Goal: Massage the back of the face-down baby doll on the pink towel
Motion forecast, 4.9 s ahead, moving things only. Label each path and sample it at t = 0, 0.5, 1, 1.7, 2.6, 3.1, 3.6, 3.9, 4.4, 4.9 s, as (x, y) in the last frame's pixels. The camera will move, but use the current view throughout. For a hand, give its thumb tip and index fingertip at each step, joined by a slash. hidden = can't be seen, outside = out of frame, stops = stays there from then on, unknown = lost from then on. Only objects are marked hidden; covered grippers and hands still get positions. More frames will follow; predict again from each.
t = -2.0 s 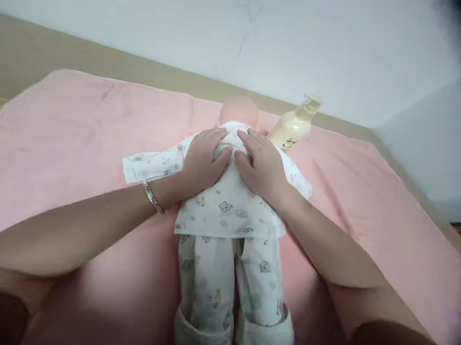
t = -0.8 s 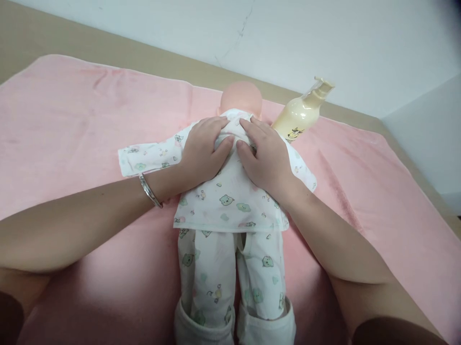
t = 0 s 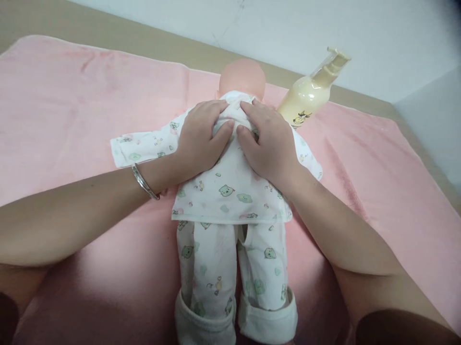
left hand: (230, 122)/(234, 110) (231, 122)/(237, 112) (229, 122)/(235, 110) (225, 124)/(230, 107) (225, 122)/(228, 108) (224, 122)/(227, 107) (225, 125)/(233, 113) (224, 124)/(225, 107) (225, 125)/(227, 110) (225, 127)/(227, 112)
right hand: (241, 127)/(232, 105) (240, 127)/(236, 105) (239, 127)/(234, 106) (234, 128)/(238, 105) (233, 128)/(238, 104) (232, 129)/(239, 104) (233, 129)/(238, 105) (236, 129)/(245, 108) stops

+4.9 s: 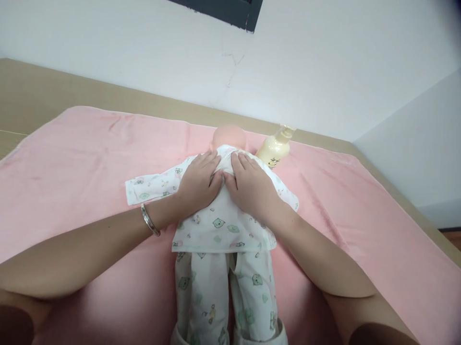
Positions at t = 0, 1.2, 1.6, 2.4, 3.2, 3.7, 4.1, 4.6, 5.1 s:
right hand: (227, 173)/(233, 154) (228, 178)/(224, 156) (227, 177)/(227, 153) (226, 178)/(222, 160) stops

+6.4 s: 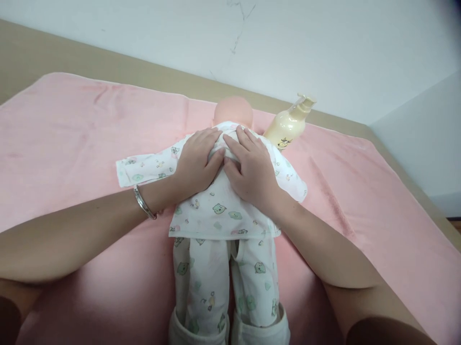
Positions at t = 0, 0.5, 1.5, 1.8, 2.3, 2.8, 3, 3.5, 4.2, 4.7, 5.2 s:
left hand: (222, 148)/(225, 137) (222, 149)/(227, 137) (223, 148)/(229, 137) (225, 148)/(228, 135) (225, 147)/(227, 134) (226, 149)/(228, 134) (226, 150)/(229, 134) (225, 150)/(231, 136) (224, 150)/(236, 139) stops

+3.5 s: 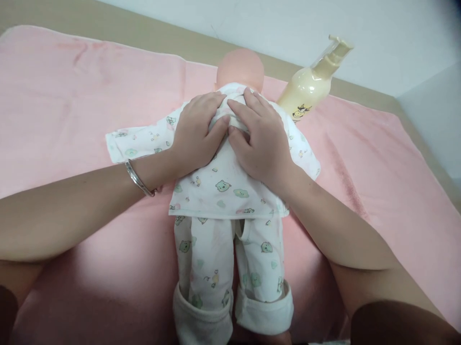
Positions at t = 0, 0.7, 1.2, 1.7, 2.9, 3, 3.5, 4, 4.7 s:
left hand: (227, 118)/(236, 102) (227, 119)/(241, 105) (229, 120)/(245, 101) (229, 120)/(244, 102) (231, 118)/(243, 101) (231, 117)/(238, 100) (222, 118)/(224, 101) (222, 114)/(222, 99) outside/(291, 43)
right hand: (232, 130)/(219, 105) (232, 130)/(221, 105) (228, 126)/(216, 96) (229, 126)/(217, 99) (231, 125)/(219, 104) (231, 126)/(218, 104) (234, 123)/(235, 98) (235, 119)/(241, 96) (310, 79)/(318, 42)

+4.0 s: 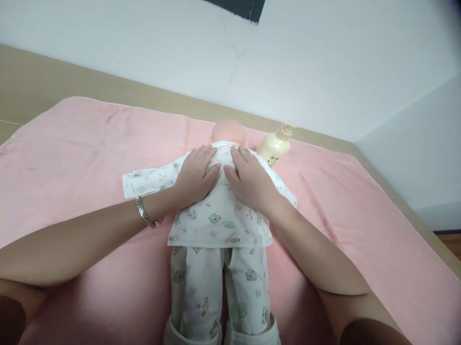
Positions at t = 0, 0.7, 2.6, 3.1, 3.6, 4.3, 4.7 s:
left hand: (217, 163)/(218, 150) (254, 100)/(264, 119) unknown
right hand: (226, 167)/(232, 149) (276, 142)/(280, 120) unknown

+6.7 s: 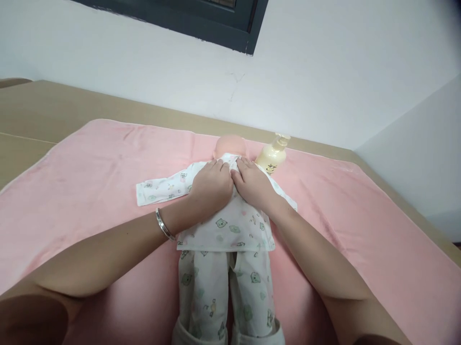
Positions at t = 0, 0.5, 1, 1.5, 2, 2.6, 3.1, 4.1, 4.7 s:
left hand: (227, 174)/(228, 175) (224, 175)/(223, 181) (226, 171)/(227, 168) (226, 171)/(226, 163) (226, 172)/(227, 169) (227, 171)/(225, 163) (227, 172)/(228, 170) stops

